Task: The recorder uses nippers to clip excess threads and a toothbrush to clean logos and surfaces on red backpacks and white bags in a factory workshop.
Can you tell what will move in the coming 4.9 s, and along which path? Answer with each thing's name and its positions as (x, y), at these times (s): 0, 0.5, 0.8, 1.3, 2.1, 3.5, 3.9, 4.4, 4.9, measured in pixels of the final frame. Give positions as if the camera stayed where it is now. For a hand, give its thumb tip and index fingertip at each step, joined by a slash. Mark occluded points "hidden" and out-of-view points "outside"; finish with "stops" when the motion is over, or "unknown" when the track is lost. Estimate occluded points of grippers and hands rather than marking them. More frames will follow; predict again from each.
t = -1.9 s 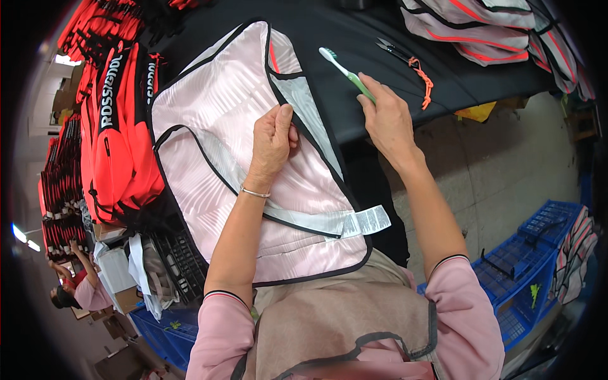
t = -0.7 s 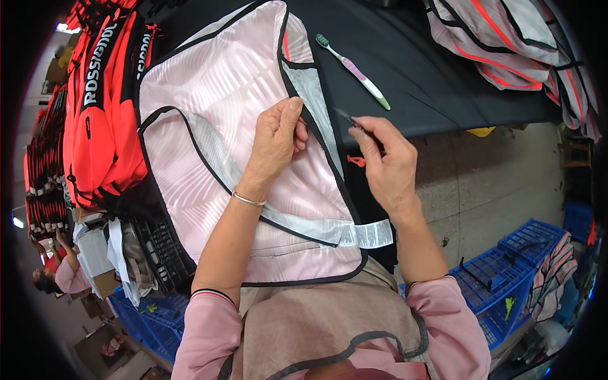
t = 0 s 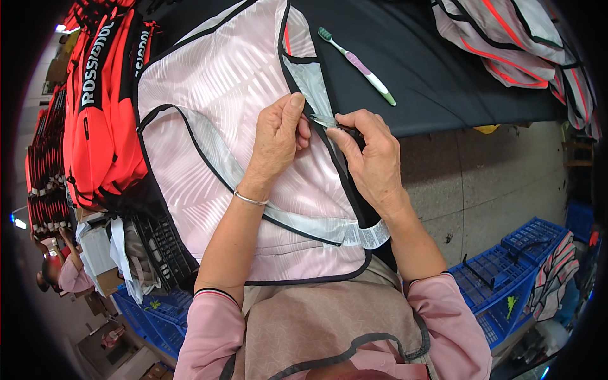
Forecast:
pink and white bag with black trim: (243, 152) (248, 155) (252, 160) (262, 148) (251, 149) (273, 141) (280, 130) (287, 121) (292, 120)
green and white toothbrush: (358, 66) (358, 66) (358, 66) (358, 66) (367, 68) (407, 105) (429, 144) outside outside
black nippers with orange cord: (339, 127) (359, 133) (378, 138) (418, 85) (454, 73) stops
left hand: (298, 93)/(305, 121) (315, 94)/(323, 108) (333, 118)/(325, 101) (260, 137)/(257, 117) (194, 262)/(184, 241) (207, 218)/(189, 195) (166, 186)/(155, 167) (170, 189)/(162, 180) (194, 217)/(179, 202)
right hand: (332, 132)/(343, 123) (339, 144)/(351, 127) (364, 143)/(374, 126) (411, 94)/(423, 89) (372, 87)/(371, 82) (374, 126)/(384, 119) (413, 166)/(422, 141) outside outside

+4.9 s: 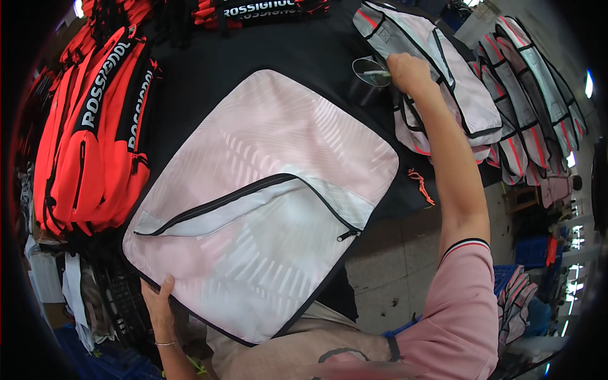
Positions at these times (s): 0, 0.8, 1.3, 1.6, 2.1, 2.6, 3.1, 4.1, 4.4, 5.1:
pink and white bag with black trim: (264, 201) (254, 234) (252, 231) (255, 231) (253, 235) (253, 237) (248, 242) (257, 242) (260, 242) (273, 247)
green and white toothbrush: (385, 73) (310, 82) (205, 202) (200, 209) (196, 205) (221, 221) (251, 231) (309, 214) (319, 222) (358, 238)
left hand: (168, 279)/(149, 260) (173, 237)/(149, 203) (171, 212)/(158, 191) (174, 207)/(163, 183) (174, 210)/(160, 189) (196, 253)/(203, 247) (184, 258)/(191, 252) (211, 275)/(223, 262) (209, 274)/(221, 260) (303, 264)/(321, 238)
right hand: (393, 68)/(393, 68) (344, 94)/(338, 85) (238, 213)/(219, 197) (237, 226)/(212, 206) (232, 220)/(212, 203) (265, 220)/(240, 216) (294, 223)/(263, 223) (340, 212)/(315, 211) (359, 222)/(335, 221) (390, 249)/(367, 239)

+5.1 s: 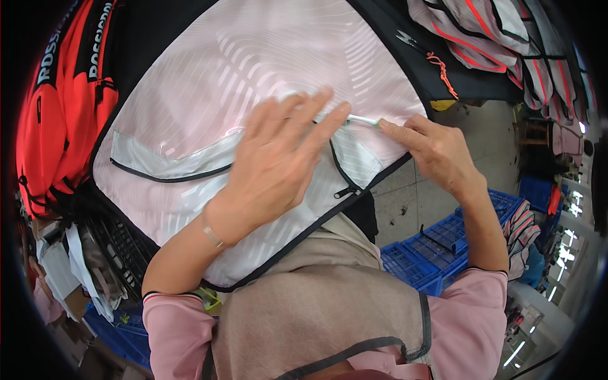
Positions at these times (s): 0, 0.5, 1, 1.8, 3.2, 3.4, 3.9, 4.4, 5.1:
pink and white bag with black trim: (261, 138) (263, 133) (275, 130) (273, 127) (270, 130) (270, 131) stops
green and white toothbrush: (372, 123) (377, 144) (385, 160) (381, 172) (383, 180) (367, 168) (370, 176) (383, 188) (369, 181)
left hand: (303, 156)/(325, 118) (308, 161)/(323, 154) (338, 188)/(356, 161) (337, 188)/(351, 177) (334, 182)/(337, 182) (334, 179)/(338, 182) (331, 175)/(333, 180) (330, 176)/(329, 181) (331, 177)/(326, 185)
right hand: (412, 141)/(384, 125) (411, 166)/(389, 145) (415, 194)/(399, 168) (404, 212)/(393, 186) (405, 210)/(399, 185) (390, 199)/(385, 176) (389, 201)/(383, 180) (401, 211)/(396, 194) (387, 206)/(381, 185)

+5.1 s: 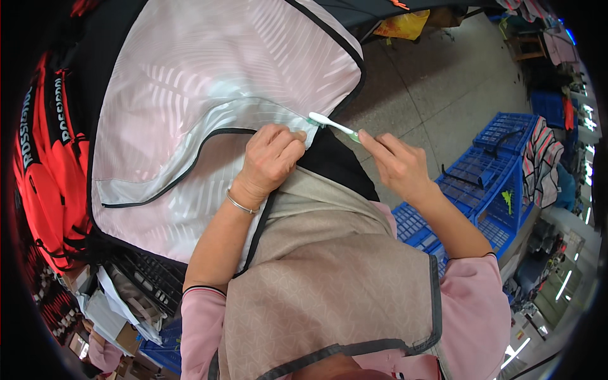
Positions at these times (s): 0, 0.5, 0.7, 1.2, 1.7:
green and white toothbrush: (345, 129) (326, 120) (310, 103) (333, 124) (326, 118)
right hand: (376, 151)/(359, 129) (361, 140)/(341, 119) (350, 126)/(328, 105) (372, 148)/(354, 130) (363, 139)/(347, 121)

